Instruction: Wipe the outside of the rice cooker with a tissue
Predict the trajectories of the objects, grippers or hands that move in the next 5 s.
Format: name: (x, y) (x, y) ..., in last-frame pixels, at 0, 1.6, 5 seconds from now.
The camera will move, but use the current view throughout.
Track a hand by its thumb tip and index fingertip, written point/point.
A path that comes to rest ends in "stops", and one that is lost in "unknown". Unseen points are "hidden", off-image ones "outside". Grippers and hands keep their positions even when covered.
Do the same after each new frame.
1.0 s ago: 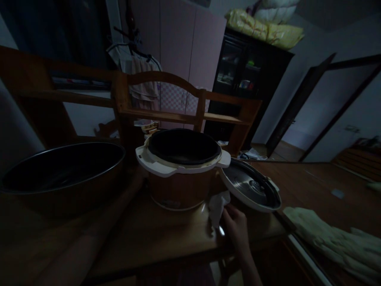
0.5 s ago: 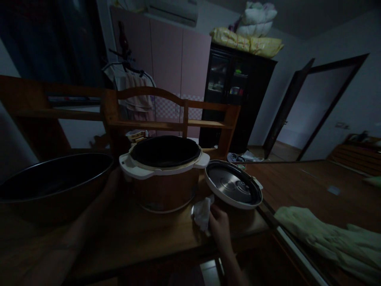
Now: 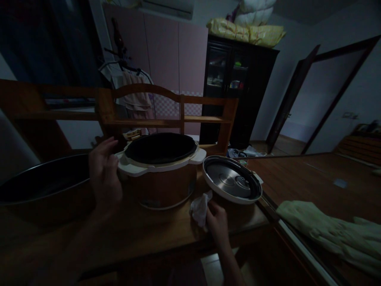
orange and white rice cooker: (162, 170) (147, 174) (152, 172)
white tissue: (201, 209) (200, 211) (116, 203)
left hand: (117, 155)/(119, 140) (131, 166)/(134, 168) (111, 168)/(122, 167)
right hand: (205, 204)/(200, 204) (203, 207)/(201, 206) (128, 217)/(111, 201)

